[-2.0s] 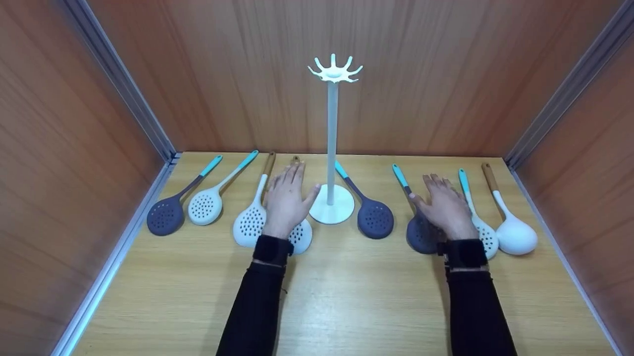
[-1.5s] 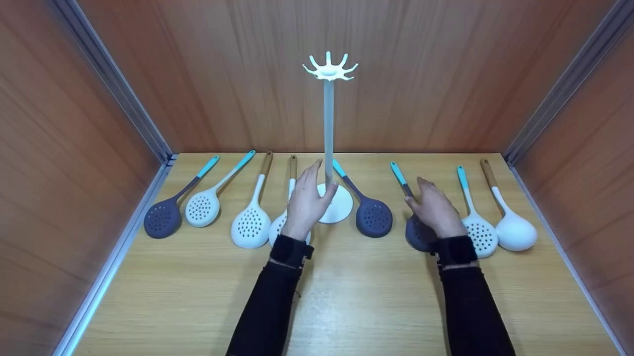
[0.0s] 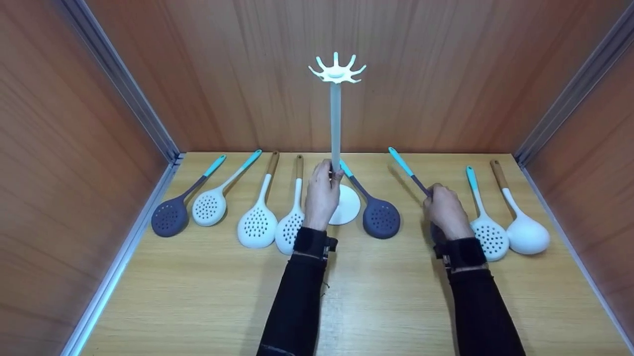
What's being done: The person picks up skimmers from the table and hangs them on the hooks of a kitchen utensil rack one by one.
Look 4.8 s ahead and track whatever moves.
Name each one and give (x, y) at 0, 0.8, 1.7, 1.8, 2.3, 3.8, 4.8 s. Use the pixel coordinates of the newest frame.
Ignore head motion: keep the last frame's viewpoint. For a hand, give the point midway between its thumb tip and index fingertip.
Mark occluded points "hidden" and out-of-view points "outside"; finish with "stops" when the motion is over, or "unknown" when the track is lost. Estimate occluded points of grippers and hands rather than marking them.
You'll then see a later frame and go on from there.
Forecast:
white utensil rack with hooks: (336, 145) (342, 152) (347, 158) stops
dark skimmer with turquoise handle: (426, 192) (424, 171) (423, 161) (423, 161) (415, 160) (393, 126) (396, 118)
left hand: (336, 169) (342, 178) (345, 185) stops
right hand: (424, 196) (425, 177) (425, 171) (424, 171) (415, 167) (394, 135) (398, 125)

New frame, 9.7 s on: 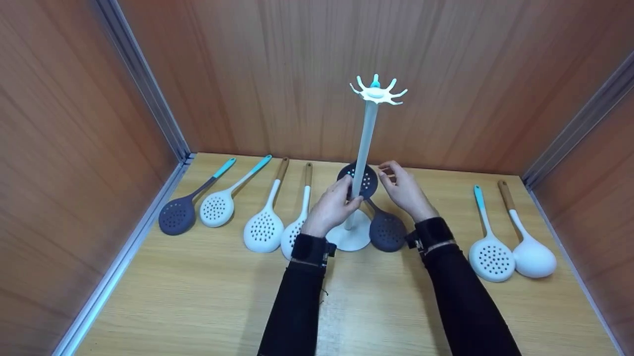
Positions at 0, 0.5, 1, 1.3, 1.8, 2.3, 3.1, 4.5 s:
dark skimmer with turquoise handle: (376, 210) (376, 210) (376, 210) (376, 210) (377, 211) (385, 211) (395, 205) (403, 206)
right hand: (376, 171) (378, 180) (374, 191) (374, 197) (371, 198) (378, 198) (385, 198) (396, 203)

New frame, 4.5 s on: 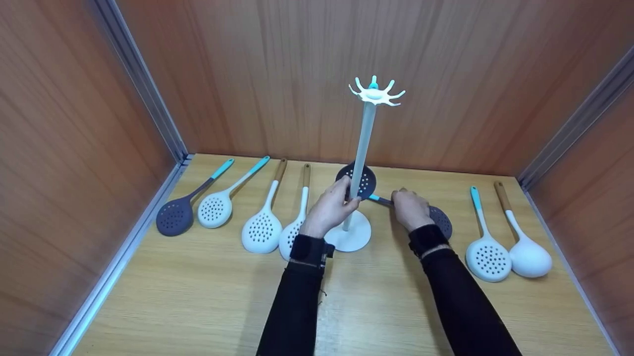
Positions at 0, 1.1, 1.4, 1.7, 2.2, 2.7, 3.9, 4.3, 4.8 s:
dark skimmer with turquoise handle: (401, 207) (404, 200) (404, 194) (406, 185) (407, 180) (409, 175) (408, 159) (410, 154) (412, 148)
right hand: (394, 204) (392, 196) (396, 189) (399, 182) (400, 176) (402, 171) (403, 156) (404, 151) (406, 145)

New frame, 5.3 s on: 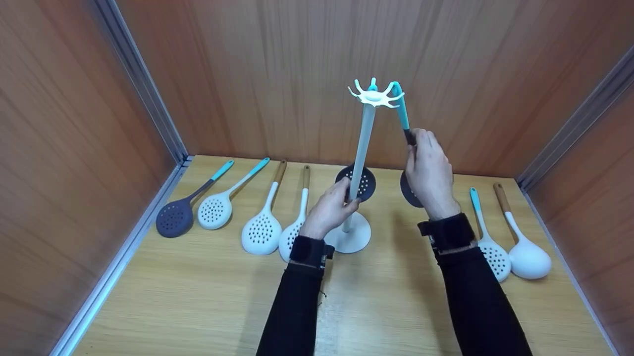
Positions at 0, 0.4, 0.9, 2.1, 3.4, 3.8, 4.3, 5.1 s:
dark skimmer with turquoise handle: (413, 145) (414, 143) (414, 140) (411, 142) (396, 150) (392, 150) (386, 150) (385, 151)
right hand: (407, 140) (408, 137) (408, 136) (405, 138) (391, 145) (386, 147) (381, 147) (381, 151)

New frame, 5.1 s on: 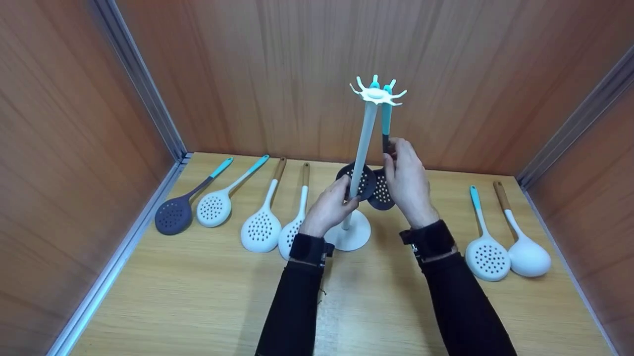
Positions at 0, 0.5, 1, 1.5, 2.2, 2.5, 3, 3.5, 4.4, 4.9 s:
right hand: (382, 149) (388, 154) (399, 159) (411, 166) (423, 175) (429, 180) (441, 189) (449, 197) (453, 207) (453, 205)

